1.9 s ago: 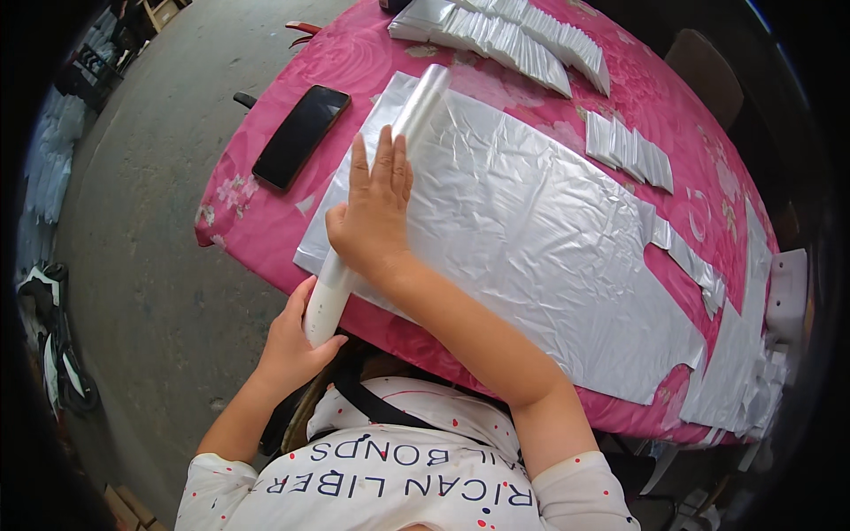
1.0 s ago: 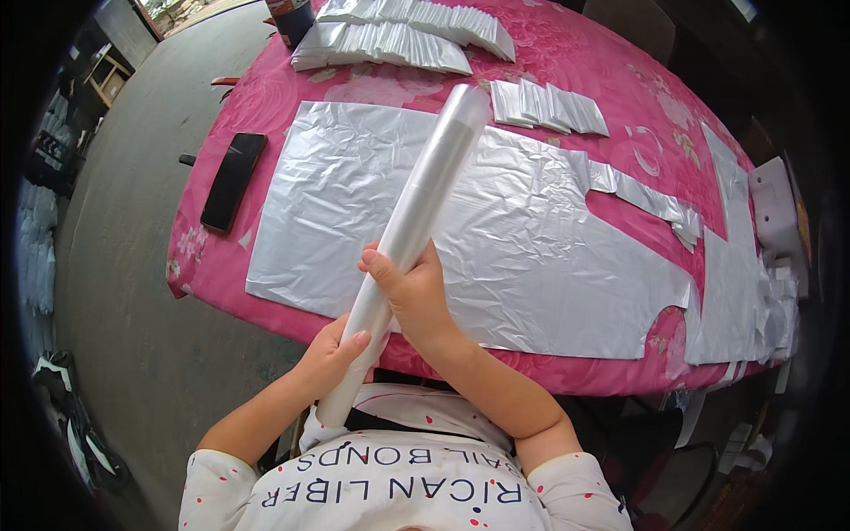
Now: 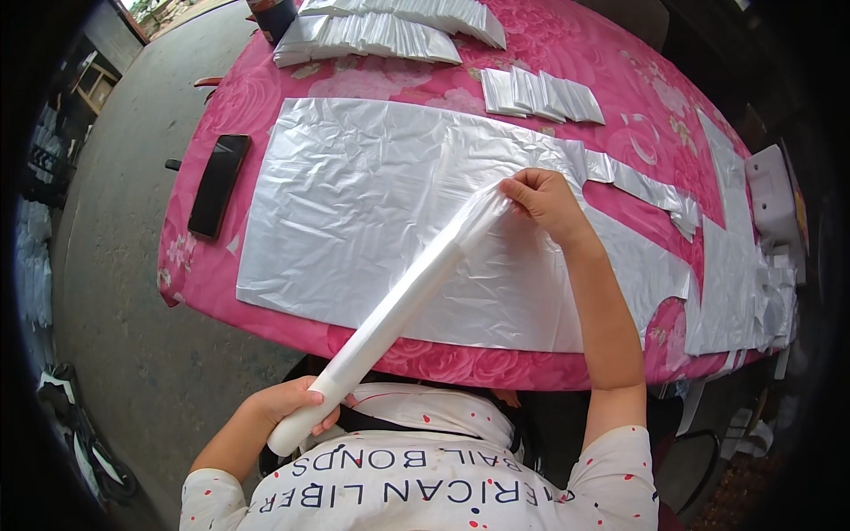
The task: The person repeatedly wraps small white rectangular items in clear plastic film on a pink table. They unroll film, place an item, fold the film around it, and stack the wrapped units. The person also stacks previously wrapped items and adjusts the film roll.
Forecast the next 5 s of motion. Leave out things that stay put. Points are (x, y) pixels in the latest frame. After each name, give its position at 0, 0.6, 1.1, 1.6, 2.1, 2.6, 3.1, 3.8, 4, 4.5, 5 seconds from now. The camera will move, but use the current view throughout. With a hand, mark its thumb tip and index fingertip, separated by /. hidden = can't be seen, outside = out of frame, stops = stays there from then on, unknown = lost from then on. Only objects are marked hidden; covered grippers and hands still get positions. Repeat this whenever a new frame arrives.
white plastic tube: (372, 339) (451, 355) (476, 293) (485, 282) (626, 246) (609, 259) (566, 249) (524, 163) stops
thin translucent plastic sheet: (425, 276) (497, 253) (484, 236) (473, 232) (477, 250) (475, 245) (479, 254) (472, 264) (472, 263) (475, 268) (484, 249)
left hand: (319, 400)/(351, 404) (346, 379)/(357, 342) (428, 372)/(448, 327) (449, 402)/(468, 344) (454, 380)/(463, 310) (478, 308)/(471, 245) (469, 373)/(492, 312) (459, 381)/(493, 353) (436, 379)/(469, 361) (441, 366)/(474, 340) (456, 304)/(463, 260)
right hand: (503, 184)/(506, 195) (578, 167)/(577, 178) (532, 155)/(534, 163) (479, 284)/(474, 236) (616, 248)/(631, 213) (602, 268)/(617, 231) (561, 276)/(571, 231) (512, 181)/(501, 141) (517, 214)/(501, 176) (487, 327)/(470, 300) (495, 291)/(491, 288)

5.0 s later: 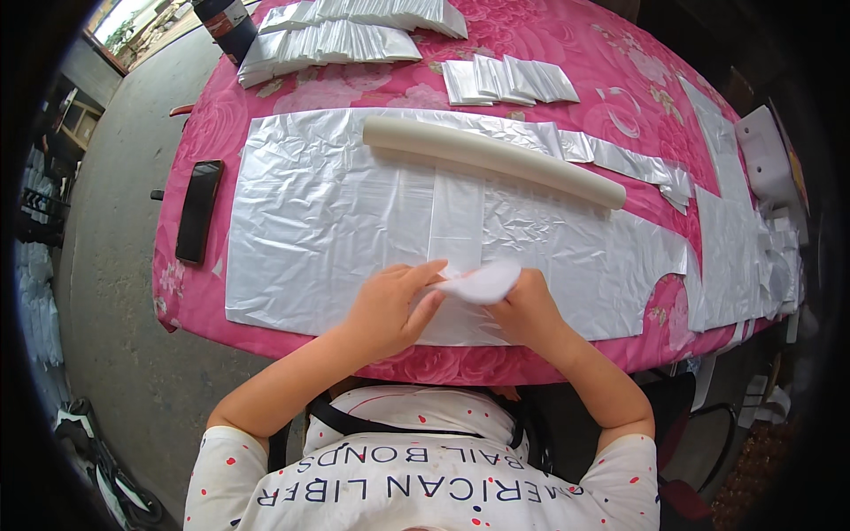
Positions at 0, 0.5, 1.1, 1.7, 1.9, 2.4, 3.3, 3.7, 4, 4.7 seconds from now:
thin translucent plastic sheet: (461, 246) (459, 229) (459, 234) (456, 288) (453, 259) (451, 253) (463, 260) (438, 256) (455, 221) (495, 140)
left hand: (436, 305)/(439, 259) (459, 319)/(449, 255) (434, 281)/(450, 242) (427, 327)/(452, 294) (433, 306)/(437, 261) (431, 279)/(401, 219) (485, 306)/(452, 226) (375, 353)/(380, 307) (332, 370)/(349, 375) (369, 367)/(365, 340)
right hand: (477, 287)/(473, 284) (468, 265)/(475, 273) (485, 267)/(469, 231) (478, 312)/(468, 296) (480, 282)/(476, 278) (468, 261)/(481, 277) (478, 284)/(492, 264) (431, 264)/(426, 216) (326, 334)/(326, 279) (509, 148)/(514, 143)

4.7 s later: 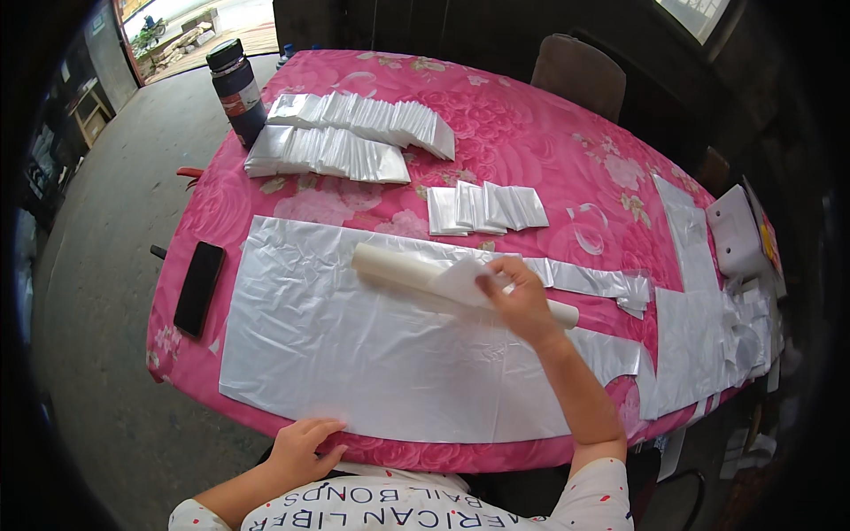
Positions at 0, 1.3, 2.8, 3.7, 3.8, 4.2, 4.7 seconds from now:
white plastic tube: (465, 284) (455, 377) (487, 379) (487, 379) (487, 379) (480, 381) (487, 382)
thin translucent plastic sheet: (464, 283) (543, 214) stops
thin translucent plastic sheet: (418, 339) (418, 339) (448, 347) (444, 341) (440, 342) (436, 338) (388, 327)
left hand: (343, 448)/(342, 427) (456, 437)/(465, 380) (477, 417)/(480, 396) (450, 393)/(452, 393) (448, 395)/(449, 394) (433, 384)/(432, 383) (244, 324)/(246, 313)
right hand: (478, 279)/(483, 273) (504, 412)/(514, 375) (476, 427)/(476, 417) (681, 390)/(686, 385) (661, 401)/(666, 396) (451, 479)/(470, 472) (465, 480)/(482, 473)

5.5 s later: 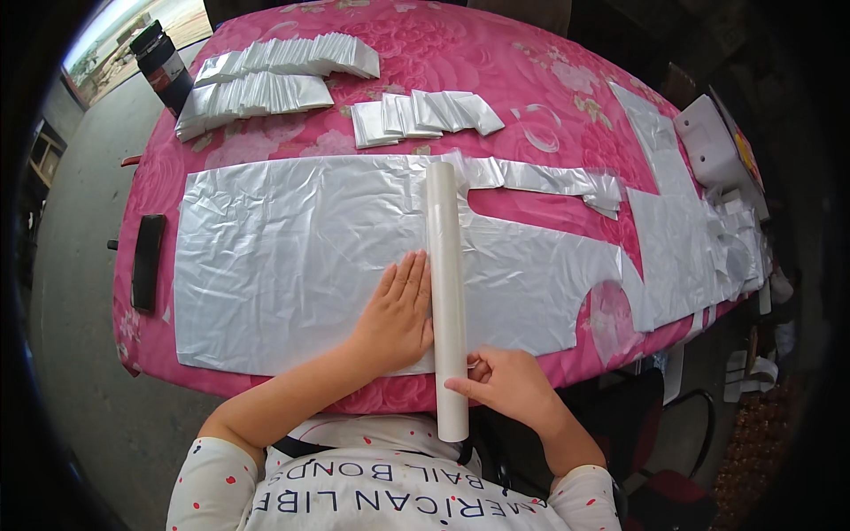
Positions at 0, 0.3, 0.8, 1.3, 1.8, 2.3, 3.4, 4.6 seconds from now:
white plastic tube: (448, 297) (443, 298) (443, 298) (443, 298) (443, 298) (443, 298) (391, 305) (177, 311)
thin translucent plastic sheet: (345, 263) (344, 262) (341, 259) (303, 260) (307, 262) (315, 262) (288, 268) (195, 278)
left hand: (430, 318)/(425, 267) (429, 317)/(425, 265) (435, 318)/(432, 268) (443, 317)/(434, 267) (449, 317)/(449, 269) (433, 316)/(430, 266) (313, 306)/(300, 250) (206, 425)/(233, 384)
right hand: (448, 381)/(468, 373) (447, 200)/(443, 217) (640, 152)/(630, 135) (225, 216)/(220, 199) (346, 264)/(292, 236) (471, 174)/(500, 137) (373, 360)/(355, 304) (181, 264)/(198, 238)

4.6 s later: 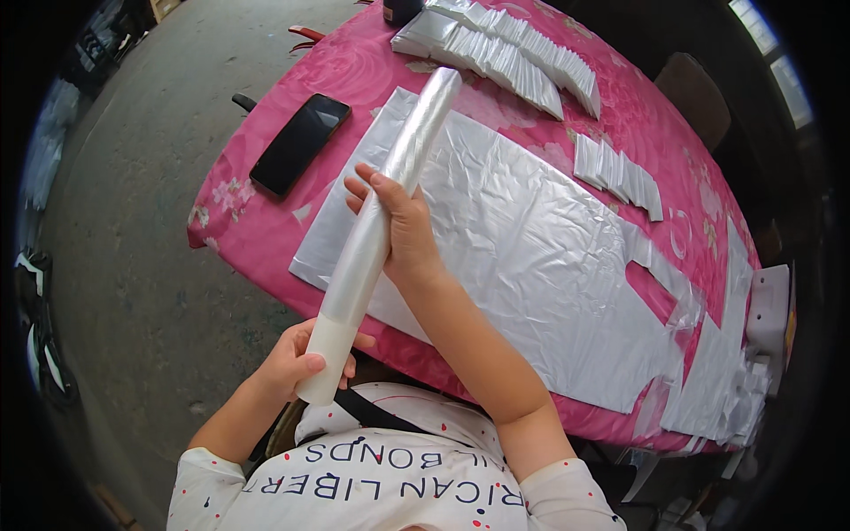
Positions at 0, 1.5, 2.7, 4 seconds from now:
white plastic tube: (376, 228) (423, 339) (504, 357) (633, 307)
thin translucent plastic sheet: (386, 199) (448, 314) (523, 292) (520, 291)
left hand: (321, 362)/(357, 324) (363, 375)/(376, 403) (437, 362)/(454, 328) (457, 410)/(503, 373)
right hand: (376, 176)/(388, 156) (520, 246)/(515, 250) (602, 235)/(598, 239) (619, 316)/(640, 297)

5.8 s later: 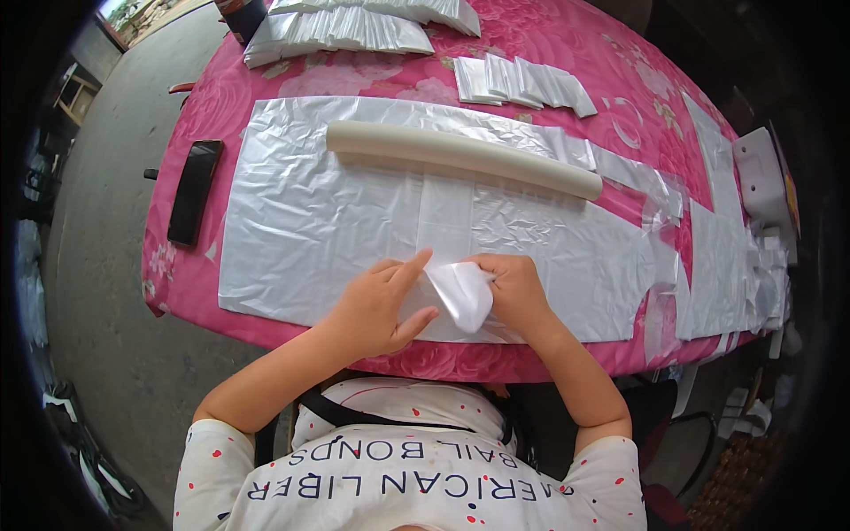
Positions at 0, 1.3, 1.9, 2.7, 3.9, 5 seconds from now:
white plastic tube: (465, 153) (465, 153) (465, 153) (465, 153) (465, 153) (479, 163)
thin translucent plastic sheet: (452, 259) (446, 227) (438, 270) (431, 248) (425, 246) (539, 107)
left hand: (431, 321)/(423, 253) (419, 284)/(425, 274) (420, 316)/(434, 286) (403, 267)/(378, 210) (393, 313)/(385, 260) (380, 178)/(383, 136)
right hand: (465, 277)/(460, 269) (477, 252)/(455, 225) (464, 292)/(455, 280) (446, 248)/(464, 265) (429, 264)/(434, 230) (557, 112)/(554, 109)

